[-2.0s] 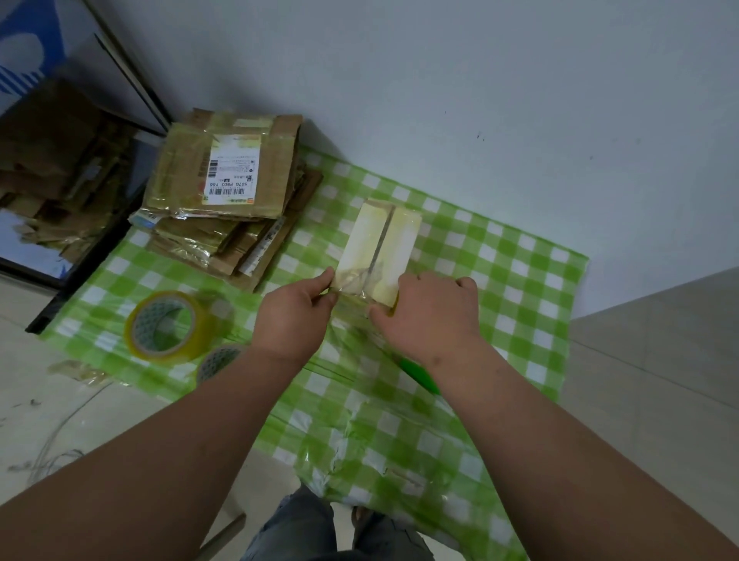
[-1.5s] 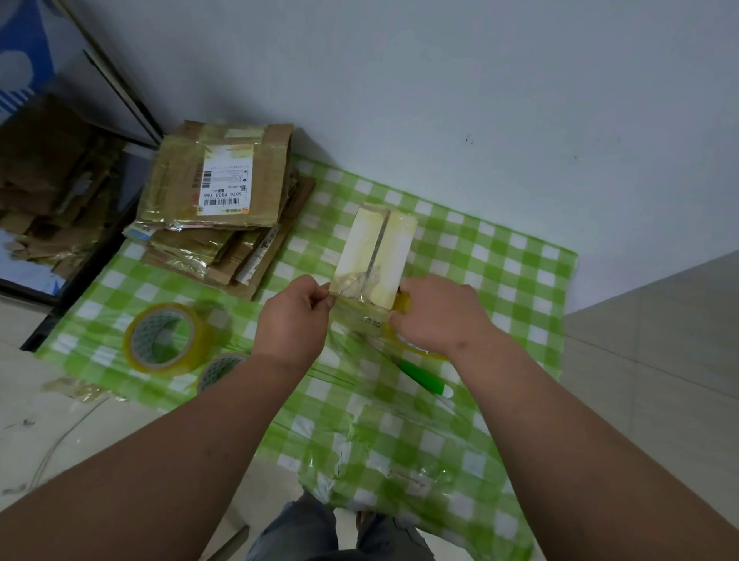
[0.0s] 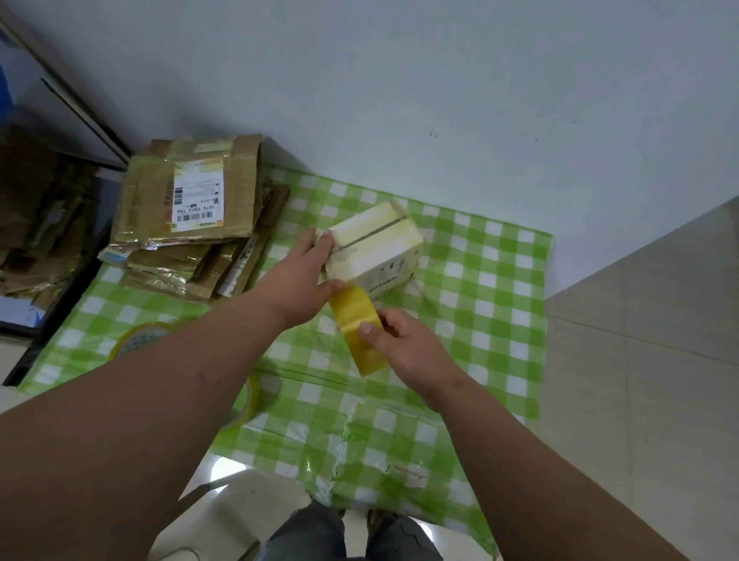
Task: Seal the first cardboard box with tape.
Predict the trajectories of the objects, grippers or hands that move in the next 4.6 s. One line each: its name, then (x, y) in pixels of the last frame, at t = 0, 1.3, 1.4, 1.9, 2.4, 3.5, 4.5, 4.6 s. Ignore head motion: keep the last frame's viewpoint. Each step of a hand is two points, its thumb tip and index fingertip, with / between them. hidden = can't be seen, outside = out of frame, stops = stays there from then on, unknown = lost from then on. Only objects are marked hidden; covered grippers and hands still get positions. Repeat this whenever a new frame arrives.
yellow packing tape roll: (358, 329) (355, 345) (357, 348) (356, 349) (357, 349) (357, 355) (347, 356) (348, 358)
green utility knife: (399, 364) (399, 364) (399, 364) (399, 364) (402, 364) (370, 314) (412, 331) (405, 335)
left hand: (343, 280)/(329, 227) (346, 320)/(322, 243) (347, 319)/(321, 242) (341, 318)/(317, 241) (339, 318)/(313, 299) (345, 325)/(344, 322) stops
right hand: (361, 321)/(359, 321) (357, 372)/(348, 357) (358, 370)/(351, 357) (395, 347)/(397, 339) (419, 371)/(418, 363) (364, 317)/(368, 310) (422, 339)/(413, 323) (418, 343)/(409, 315)

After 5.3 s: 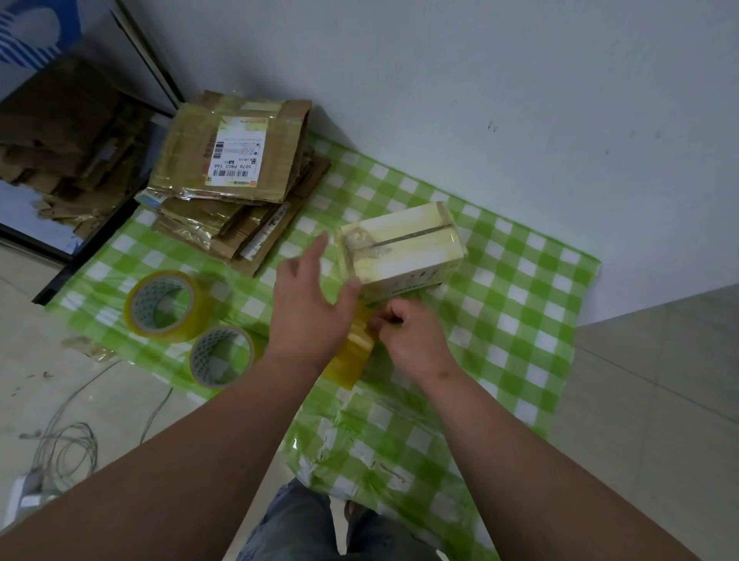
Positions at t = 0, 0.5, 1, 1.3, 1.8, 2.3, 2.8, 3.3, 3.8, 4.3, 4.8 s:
small white and yellow cardboard box: (401, 251) (398, 247) (393, 246) (388, 241) (374, 229) stops
yellow packing tape roll: (351, 349) (376, 331) (415, 324) (433, 312) (380, 338) (384, 337) (389, 361) (393, 351) (392, 322) (433, 315) (467, 292)
left hand: (353, 276)/(320, 231) (359, 272)/(360, 219) (339, 256)/(360, 208) (334, 254)/(352, 198) (379, 243)/(349, 183) (379, 222)/(380, 213) (385, 308)/(376, 306) (363, 291)/(353, 306) (339, 277)/(337, 286) (319, 267)/(315, 268) (318, 244)/(309, 244)
right hand: (368, 319)/(372, 324) (396, 308)/(401, 316) (423, 290)/(429, 299) (436, 269)/(448, 281) (398, 287)/(398, 298) (390, 288)/(392, 299) (384, 291)/(385, 309) (383, 304)/(407, 266) (413, 331)/(403, 325) (455, 295)/(457, 306) (452, 250)/(464, 272)

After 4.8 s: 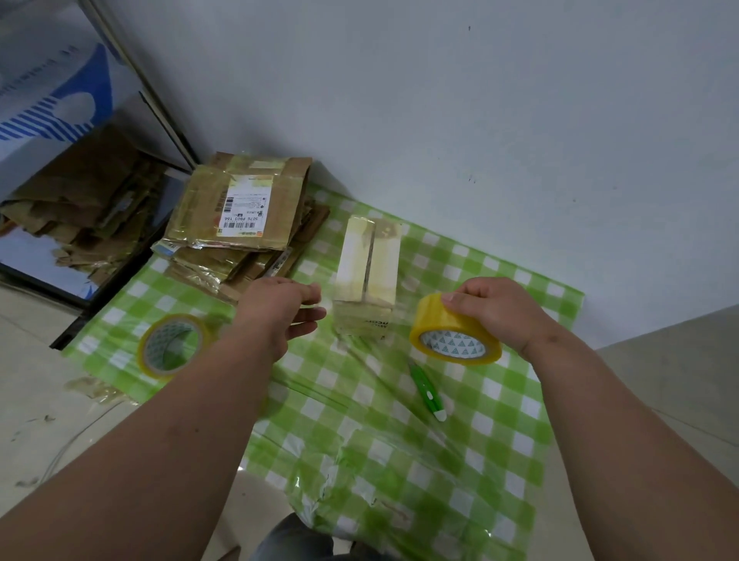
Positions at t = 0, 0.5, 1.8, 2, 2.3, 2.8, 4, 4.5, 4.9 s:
small white and yellow cardboard box: (367, 274) (367, 274) (370, 268) (370, 270) (376, 270) (374, 269) (376, 267) (384, 269) (394, 272)
yellow packing tape roll: (455, 330) (448, 330) (411, 317) (408, 320) (413, 319) (407, 320) hidden (392, 320) (375, 352)
left hand: (318, 289)/(310, 289) (320, 297)/(314, 298) (320, 305)/(339, 285) (330, 304)/(341, 282) (338, 306)/(344, 286) (345, 302)/(344, 282) (352, 301)/(341, 300) (336, 282)/(334, 266) (372, 301)/(341, 264)
right hand: (440, 292)/(452, 311) (426, 294)/(448, 314) (387, 318)/(391, 314) (391, 323)/(393, 313) (386, 321)/(402, 315) (379, 322)/(398, 317) (372, 313)/(400, 316) (372, 317)/(382, 319) (360, 334)/(365, 311)

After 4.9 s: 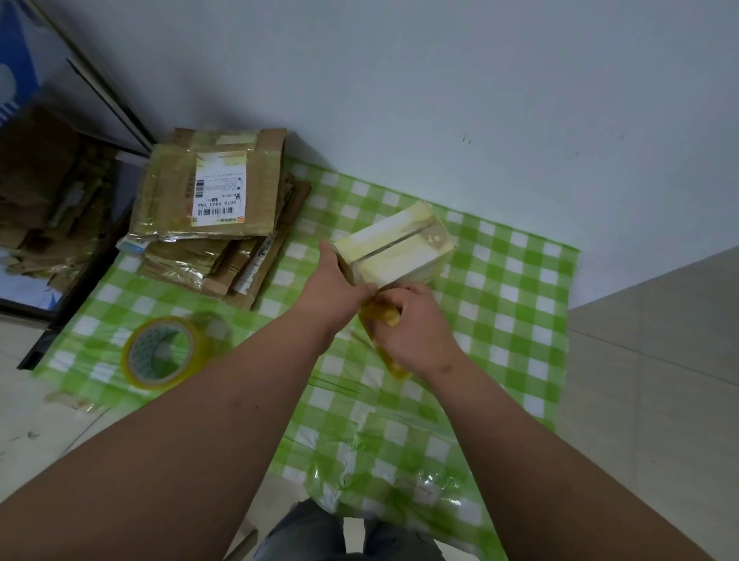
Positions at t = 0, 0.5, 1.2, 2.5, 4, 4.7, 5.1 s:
yellow packing tape roll: (385, 335) (370, 332) (368, 363) (364, 365) (362, 363) (360, 356) (361, 367)
green utility knife: (436, 364) (436, 364) (436, 364) (428, 358) (369, 303) (416, 302) (415, 339)
left hand: (375, 282)/(335, 244) (362, 268)/(349, 243) (365, 258)/(351, 204) (360, 324)/(361, 327) (364, 310)/(364, 319) (355, 314)/(352, 320) (373, 317)/(367, 327)
right hand: (366, 319)/(368, 294) (367, 329)/(377, 309) (375, 348)/(375, 366) (443, 370)/(442, 362) (384, 304)/(386, 315) (431, 304)/(432, 312) (422, 348)/(413, 323)

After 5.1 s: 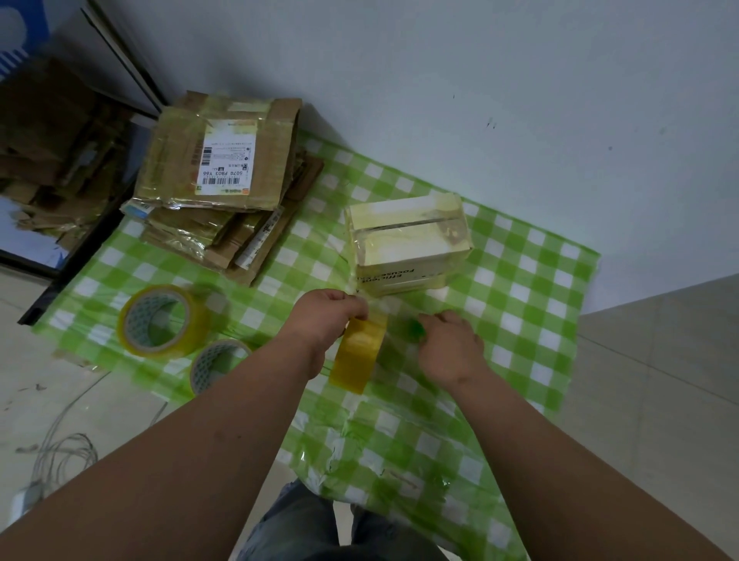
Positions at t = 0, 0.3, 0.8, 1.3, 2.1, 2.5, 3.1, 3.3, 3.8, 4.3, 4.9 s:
small white and yellow cardboard box: (409, 244) (409, 244) (409, 244) (409, 244) (409, 244) (409, 244) (402, 238) (403, 240) (403, 232) (403, 227) (407, 220)
yellow packing tape roll: (357, 354) (357, 354) (371, 349) (362, 355) (362, 349) (365, 367) stops
green utility knife: (416, 331) hidden hidden hidden hidden (426, 341) stops
left hand: (373, 304)/(367, 314) (370, 310)/(369, 316) (365, 299)/(365, 286) (362, 303)/(350, 295) (354, 310)/(358, 312) (333, 285)/(331, 274) (355, 248)/(340, 223) (351, 253)/(353, 231) (340, 247)/(346, 243) (343, 230)/(343, 233) (386, 217)/(355, 173)
right hand: (422, 341)/(416, 315) (381, 302)/(381, 312) (384, 292)/(383, 305) (368, 308)/(391, 286) (347, 345)/(385, 304) (347, 361)/(364, 325) (443, 243)/(459, 214) (435, 256)/(464, 216) (435, 256)/(446, 231) (439, 248)/(447, 220) (461, 223)/(461, 217)

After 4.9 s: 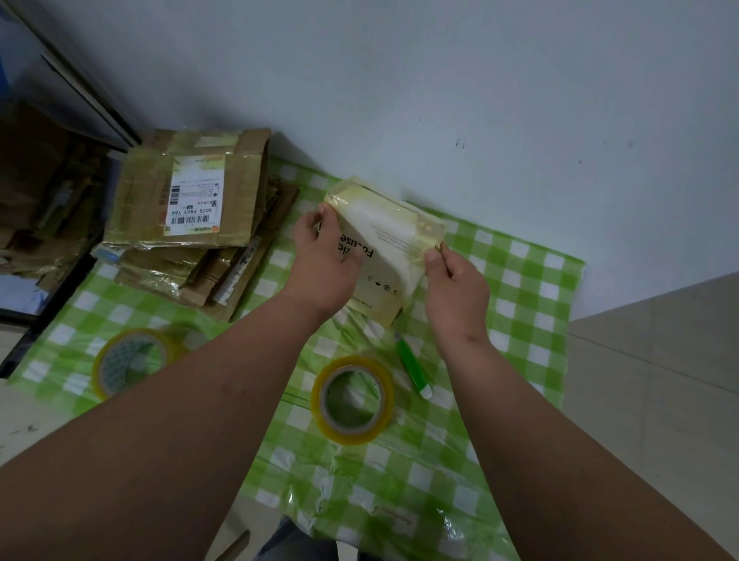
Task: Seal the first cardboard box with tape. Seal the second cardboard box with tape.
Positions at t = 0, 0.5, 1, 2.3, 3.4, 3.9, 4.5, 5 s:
small white and yellow cardboard box: (379, 249) (361, 285) (335, 277) (317, 167) (301, 157) stops
brown cardboard box with shipping label: (188, 190) (188, 190) (188, 190) (188, 190) (193, 179) (131, 81) (304, 283) (300, 315)
left hand: (357, 247)/(324, 204) (332, 234)/(316, 223) (296, 185)/(306, 207) (302, 166)/(296, 124) (184, 219)/(196, 178) outside/(5, 52) (170, 267)/(175, 230) (125, 273)/(196, 261)
right hand: (433, 249)/(436, 240) (420, 288)/(428, 239) (390, 310)/(420, 253) (314, 226)/(343, 210) (219, 231)/(233, 198) (205, 202)/(226, 168) (371, 285)/(390, 243) (335, 353)/(357, 287)

